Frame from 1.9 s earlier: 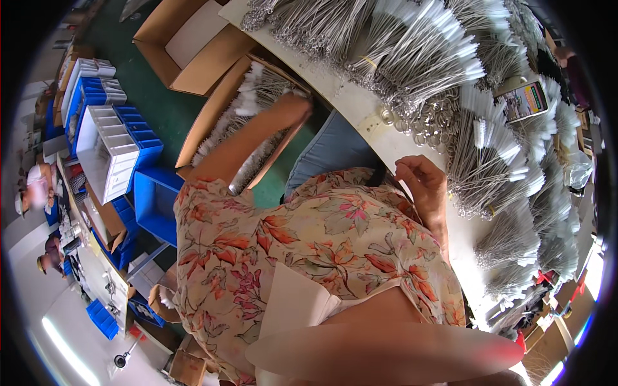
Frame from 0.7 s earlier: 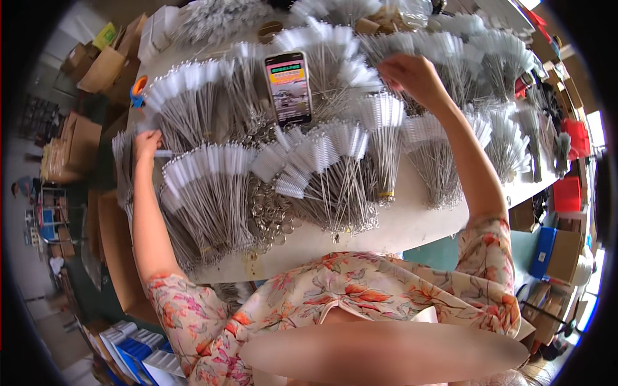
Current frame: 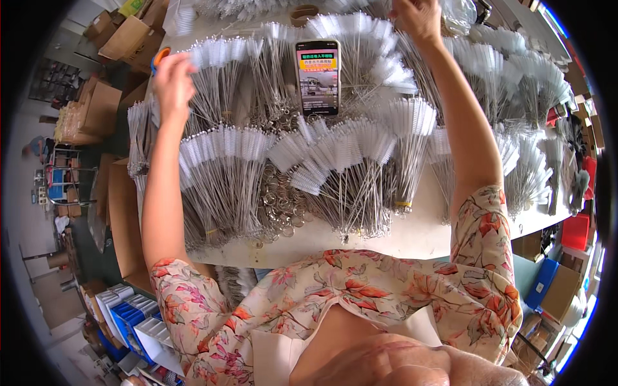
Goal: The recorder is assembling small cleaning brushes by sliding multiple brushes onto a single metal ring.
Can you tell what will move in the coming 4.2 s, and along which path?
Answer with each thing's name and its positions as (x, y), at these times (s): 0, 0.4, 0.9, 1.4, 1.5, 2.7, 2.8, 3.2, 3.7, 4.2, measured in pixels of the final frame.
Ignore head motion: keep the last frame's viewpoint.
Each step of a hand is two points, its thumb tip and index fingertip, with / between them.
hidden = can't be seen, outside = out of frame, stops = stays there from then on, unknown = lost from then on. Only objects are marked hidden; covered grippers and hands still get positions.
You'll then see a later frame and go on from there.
bunch of white wire brushes: (185, 60) (204, 52) (228, 44) (154, 114) (156, 146) (312, 277) (313, 261) (338, 252) (346, 258) (349, 268)
left hand: (187, 62)/(189, 61) (248, 79)/(243, 87) (232, 63)/(228, 70) (158, 141)/(167, 126) (160, 175)/(171, 163) (310, 243)/(308, 247) (315, 237)/(316, 235) (325, 284)/(296, 223) (298, 252)/(293, 249) (319, 269)/(310, 256)
right hand: outside (424, 40)/(426, 44) (421, 63)/(427, 60) (496, 55)/(497, 54) (485, 66)/(487, 65) (311, 198)/(291, 198) (327, 182)/(309, 182) (302, 248)/(300, 238) (317, 250)/(316, 250) (329, 259)/(332, 264)

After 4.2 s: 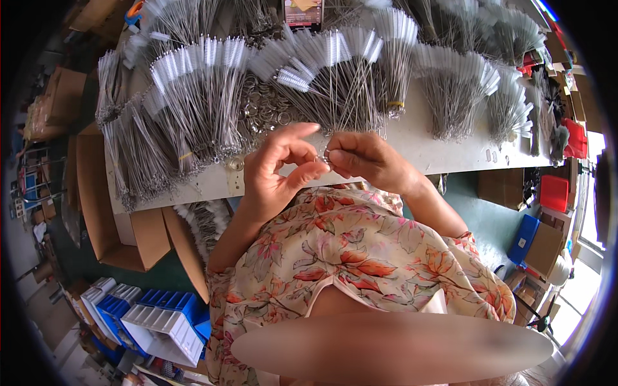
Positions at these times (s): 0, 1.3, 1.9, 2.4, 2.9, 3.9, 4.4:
bunch of white wire brushes: (357, 168) (379, 170) (344, 143) (370, 147) (341, 148) (328, 157) (317, 162)
metal ring: hidden (267, 92) (309, 128) (312, 143) (303, 134) (265, 164) (256, 169)
left hand: (323, 165)/(311, 148) (267, 92)/(263, 87) (298, 123)/(300, 110) (305, 144)/(312, 131) (297, 142)/(299, 114) (202, 82)/(190, 84) (198, 86)/(192, 92)
right hand: (333, 155)/(335, 167) (356, 155)/(354, 159) (319, 140)/(314, 137) (316, 169)/(315, 159) (327, 122)/(317, 127) (284, 169)/(276, 167) (359, 76)/(377, 79)

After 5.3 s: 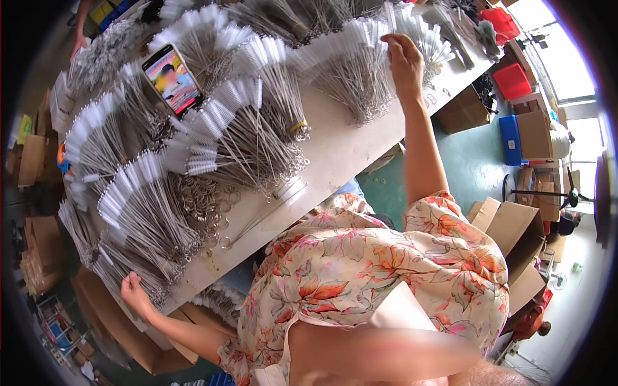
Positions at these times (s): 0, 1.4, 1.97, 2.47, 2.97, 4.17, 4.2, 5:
bunch of white wire brushes: (116, 265) (102, 268) (99, 263) (128, 207) (223, 258) (381, 139) (384, 138) (278, 206)
left hand: (131, 272)/(135, 277) (119, 276)/(119, 277) (111, 273)/(112, 265) (164, 220)/(164, 201) (218, 199)/(207, 195) (227, 230)/(220, 223) (208, 234)/(205, 228) (218, 230)/(220, 222)
right hand: (391, 41)/(382, 39) (412, 33)/(402, 33) (404, 39)/(408, 39) (349, 7)/(325, 8) (217, 159)/(201, 168) (338, 167)/(335, 166) (347, 156)/(345, 156) (247, 234)/(244, 232)

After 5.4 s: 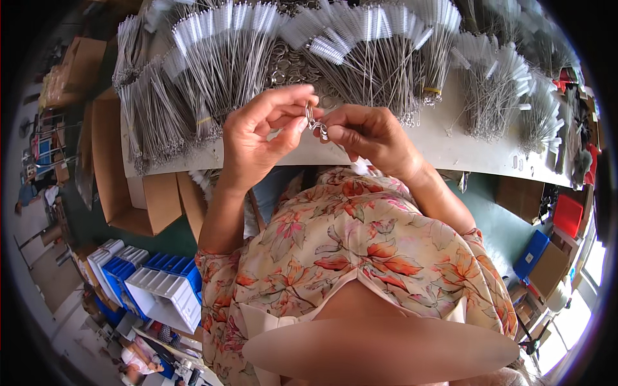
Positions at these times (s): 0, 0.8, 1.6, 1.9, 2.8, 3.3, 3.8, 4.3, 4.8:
bunch of white wire brushes: (340, 147) (322, 138) (329, 125) (341, 122) (310, 138) (267, 156) (205, 213) (233, 177) hidden
metal ring: (310, 115) (298, 108) (271, 110) (288, 115) (280, 115) (258, 129) (195, 196) hidden hidden
bunch of white wire brushes: (343, 150) (327, 141) (330, 132) (340, 127) (312, 139) (271, 152) (208, 211) (236, 177) hidden
left hand: (301, 118)/(309, 94) (289, 110)/(291, 85) (269, 116)/(273, 92) (277, 113)/(287, 96) (252, 101)/(267, 101) (237, 116)/(251, 110) (188, 189)/(197, 192) (228, 158)/(224, 151) (114, 163)/(112, 157)
right hand: (330, 133)/(322, 132) (314, 119)/(311, 115) outside (310, 130)/(302, 111) (302, 120)/(299, 115) (281, 143)/(279, 131) (315, 128)/(313, 129) (310, 141)/(310, 142) (323, 114)/(326, 118)

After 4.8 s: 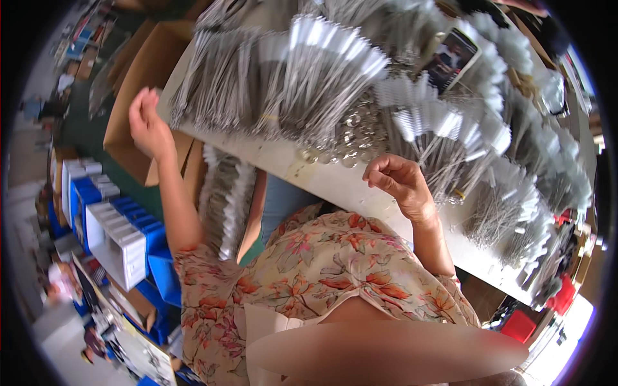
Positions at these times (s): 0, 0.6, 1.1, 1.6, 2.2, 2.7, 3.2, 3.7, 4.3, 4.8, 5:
bunch of thin white wire brushes: hidden outside outside outside outside (259, 33) (209, 85) (233, 88) (407, 125) (468, 145) (469, 143)
bunch of wide white wire brushes: hidden hidden hidden hidden (518, 83) (526, 94) (539, 162) (575, 177) (564, 183) (526, 175) (527, 176)
large white wire brush: hidden hidden hidden hidden hidden hidden hidden hidden (556, 157) (498, 149) (497, 151)
left hand: (147, 97)/(148, 90) outside outside (374, 10)/(361, 11) outside (256, 52)/(278, 55) (208, 102)/(228, 101) (229, 105)/(250, 105) (410, 151)/(412, 161) (468, 171)/(468, 168) (468, 172)/(462, 176)
right hand: (373, 175)/(372, 179) (493, 191)/(492, 187) (518, 126)/(513, 122) (477, 56)/(476, 58) (514, 86)/(515, 89) (520, 89)/(520, 90) (533, 166)/(533, 169) (580, 180)/(579, 177) (558, 163)/(550, 159) (511, 155)/(507, 151) (514, 161)/(510, 154)

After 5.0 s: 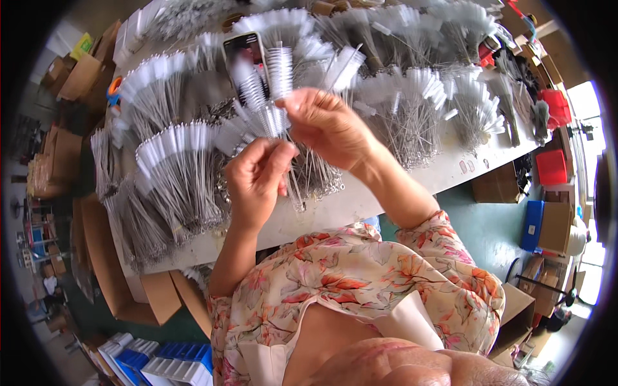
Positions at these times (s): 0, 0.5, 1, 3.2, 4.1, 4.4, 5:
bunch of thin white wire brushes: (267, 130) (234, 143) (238, 157) (215, 182) (205, 187) (204, 189) (227, 178)
bunch of wide white wire brushes: (328, 92) (393, 30) (432, 12) (277, 143) (255, 156) (255, 159) (297, 141)
large white wire brush: (286, 111) (252, 129) (255, 144) (220, 165) (212, 175) (212, 178) (234, 166)
left hand: (287, 148)/(292, 153) (255, 159)/(263, 175) (260, 172)/(269, 179) (232, 194)/(249, 197) (219, 196)/(234, 195) (219, 199)/(229, 197) (239, 188)/(247, 189)
right hand: (298, 103)/(291, 102) (391, 39)/(392, 35) (407, 22)/(413, 27) (251, 167)/(253, 162) (230, 171)/(232, 167) (229, 171)/(232, 167) (268, 146)/(270, 146)

